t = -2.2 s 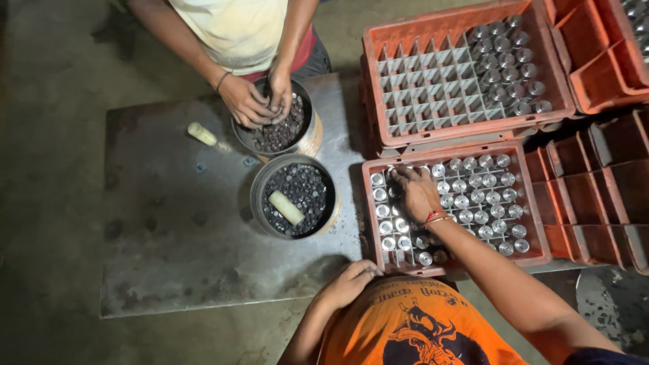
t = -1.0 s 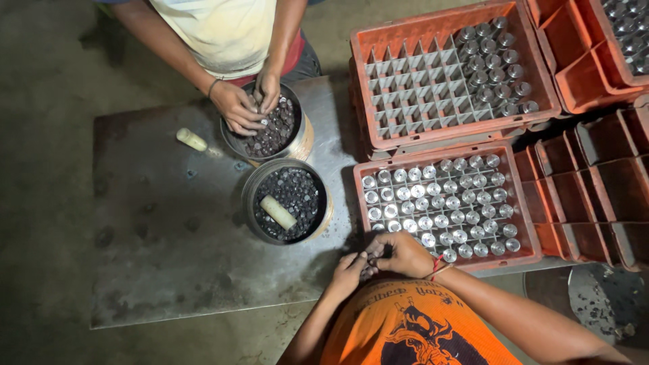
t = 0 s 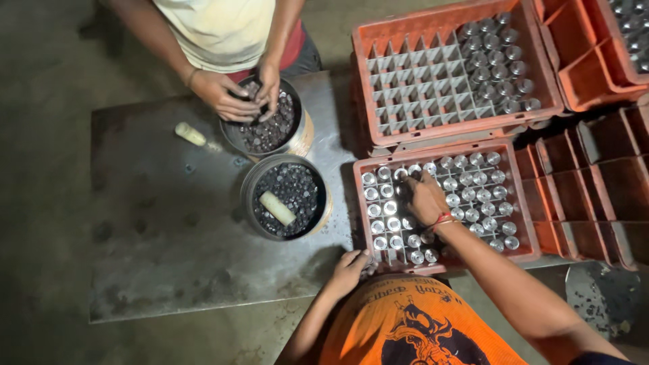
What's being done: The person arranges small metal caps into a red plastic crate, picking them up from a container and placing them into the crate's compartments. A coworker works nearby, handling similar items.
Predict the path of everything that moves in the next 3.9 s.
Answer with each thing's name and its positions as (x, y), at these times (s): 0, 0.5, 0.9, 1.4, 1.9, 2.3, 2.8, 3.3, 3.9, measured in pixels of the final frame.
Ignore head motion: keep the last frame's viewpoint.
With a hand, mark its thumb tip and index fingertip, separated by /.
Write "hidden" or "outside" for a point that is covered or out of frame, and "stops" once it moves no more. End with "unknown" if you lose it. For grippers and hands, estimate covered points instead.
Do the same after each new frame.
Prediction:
handful of small dark metal caps: (369, 265) (371, 265) (370, 267) (374, 268) (380, 272) (387, 283) (391, 280) (389, 290) (392, 290)
left hand: (368, 250)/(375, 261) (370, 244)/(375, 259) (371, 254)/(379, 261) (376, 254)/(380, 259) (382, 254)/(381, 255) (389, 264)/(394, 273) (389, 259)/(395, 267) (389, 288)/(394, 291) (398, 280)/(404, 283)
right hand: (406, 196)/(404, 177) (379, 249)/(374, 247) (425, 169)/(418, 155) (415, 182)/(415, 172) (388, 265)/(384, 263) (398, 270)/(393, 265) (407, 237)/(408, 233) (405, 205)/(401, 192) (541, 319)/(540, 297)

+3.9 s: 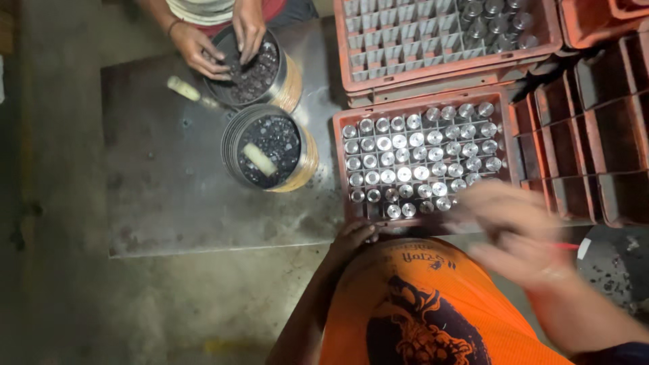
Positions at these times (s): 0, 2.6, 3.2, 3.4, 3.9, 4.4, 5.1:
handful of small dark metal caps: (367, 237) hidden (386, 210) (382, 210) (378, 222) (382, 217) (383, 223)
left hand: (373, 228)/(380, 232) (371, 223)/(374, 221) (389, 199)/(390, 205) (387, 202)/(389, 207) (379, 207)/(397, 207) (387, 204)/(396, 204) (384, 207)/(390, 218)
right hand: (458, 245)/(459, 222) outside (401, 206)/(395, 195) (397, 188)/(395, 187) (407, 147)/(403, 136) (393, 198)/(388, 181) (396, 172)/(397, 166)

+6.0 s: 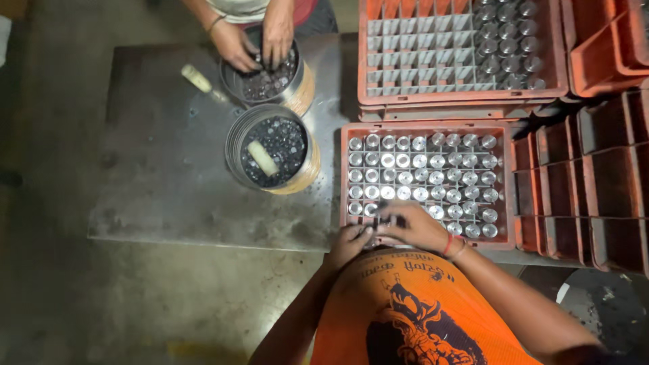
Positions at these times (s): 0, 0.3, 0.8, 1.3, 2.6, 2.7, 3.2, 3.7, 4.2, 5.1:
handful of small dark metal caps: (370, 240) (376, 240) (379, 242) (376, 240) (371, 241) (370, 239) (368, 233) (354, 230) (355, 233) (359, 244)
left hand: (373, 229)/(376, 232) (377, 226)/(378, 234) (378, 236)/(383, 243) (372, 238)/(383, 241) (375, 229)/(374, 247) (374, 229)/(375, 246) (373, 225)/(370, 241) (359, 222)/(360, 237) (364, 220)/(361, 238) (368, 231)/(366, 249)
right hand: (381, 229)/(377, 214) (380, 238)/(376, 228) (403, 181)/(401, 182) (424, 147)/(420, 130) (374, 240)/(373, 231) (374, 240)/(373, 230) (384, 214)/(384, 209) (420, 166)/(419, 151) (416, 172)/(419, 164) (367, 238)/(366, 231)

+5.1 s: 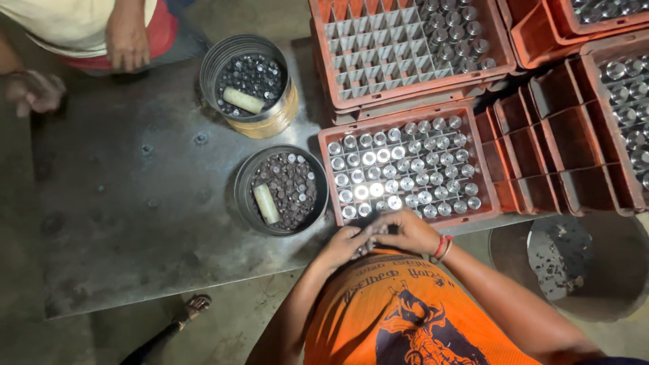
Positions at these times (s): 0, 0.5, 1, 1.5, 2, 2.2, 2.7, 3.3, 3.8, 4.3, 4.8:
handful of small dark metal caps: (365, 244) (358, 245) (364, 234) (364, 234) (357, 236) (356, 237) (371, 235) (367, 236) (360, 235) (367, 230) (361, 235)
left hand: (372, 229)/(373, 247) (361, 242)/(369, 243) (370, 225)/(369, 227) (371, 221)/(372, 226) (361, 210)/(366, 226) (356, 211)/(365, 224) (375, 229)/(373, 235) (369, 232)/(377, 233) (365, 228)/(367, 228) (372, 225)/(362, 222) (363, 229)/(364, 226)
right hand: (376, 237)/(373, 231) (389, 181)/(391, 177) (376, 231)/(370, 219) (394, 183)/(395, 180) (409, 172)/(406, 160) (411, 185)/(407, 160) (379, 238)/(371, 224) (381, 196)/(383, 188) (383, 207)/(380, 194) (378, 225)/(369, 217) (394, 198)/(402, 189)

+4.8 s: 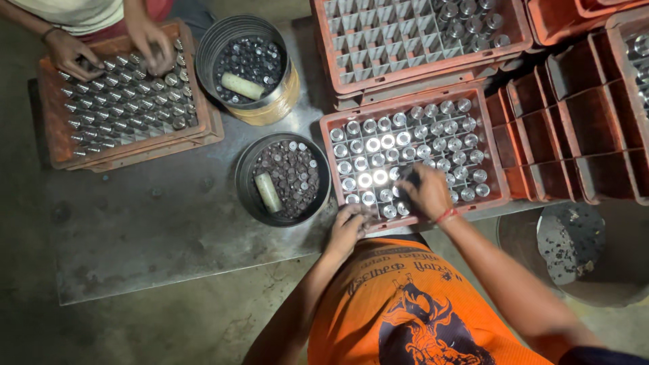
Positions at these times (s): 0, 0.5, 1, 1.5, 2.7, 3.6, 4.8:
handful of small dark metal caps: (364, 223) (364, 227) (380, 239) (387, 252) (393, 287) (364, 233) (369, 219)
left hand: (366, 217)/(368, 214) (368, 224)/(370, 219) (381, 227)/(375, 223) (387, 235)/(393, 242) (392, 264)/(377, 235) (365, 218)/(369, 217) (373, 212)/(379, 205)
right hand: (398, 185)/(406, 176) (404, 180)/(398, 169) (386, 227)/(379, 220) (398, 201)/(392, 190) (400, 274)/(394, 273) (402, 197)/(401, 191) (408, 173)/(414, 171)

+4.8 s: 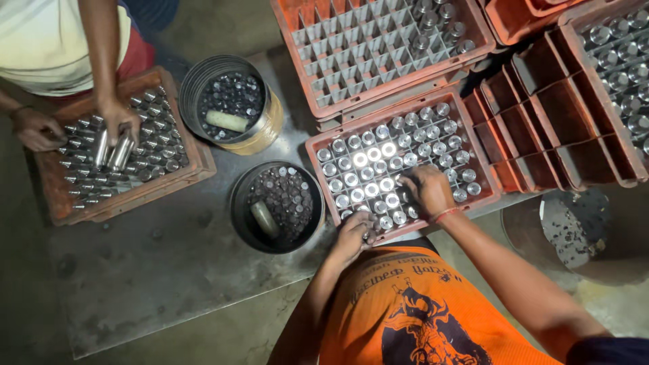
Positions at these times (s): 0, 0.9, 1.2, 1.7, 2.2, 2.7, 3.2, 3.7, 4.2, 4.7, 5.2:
handful of small dark metal caps: (368, 232) (384, 226) (383, 229) (374, 232) (375, 224) (384, 218) (376, 234) (374, 232) (376, 233) (371, 234) (369, 227)
left hand: (372, 225)/(376, 217) (386, 218)/(377, 207) (391, 229)/(389, 226) (375, 228)/(382, 224) (379, 216)/(379, 213) (386, 216)/(381, 210) (382, 239)/(383, 235) (377, 227)/(379, 220) (381, 224)/(365, 194) (374, 236)/(377, 232) (372, 219)/(373, 218)
right hand: (399, 183)/(405, 179) (387, 218)/(387, 215) (416, 170)/(418, 164) (428, 186)/(423, 164) (426, 201)/(422, 171) (397, 205)/(401, 199) (409, 156)/(418, 154) (415, 173)/(416, 153) (384, 235)/(375, 224) (405, 136)/(411, 131) (407, 151)/(404, 142)

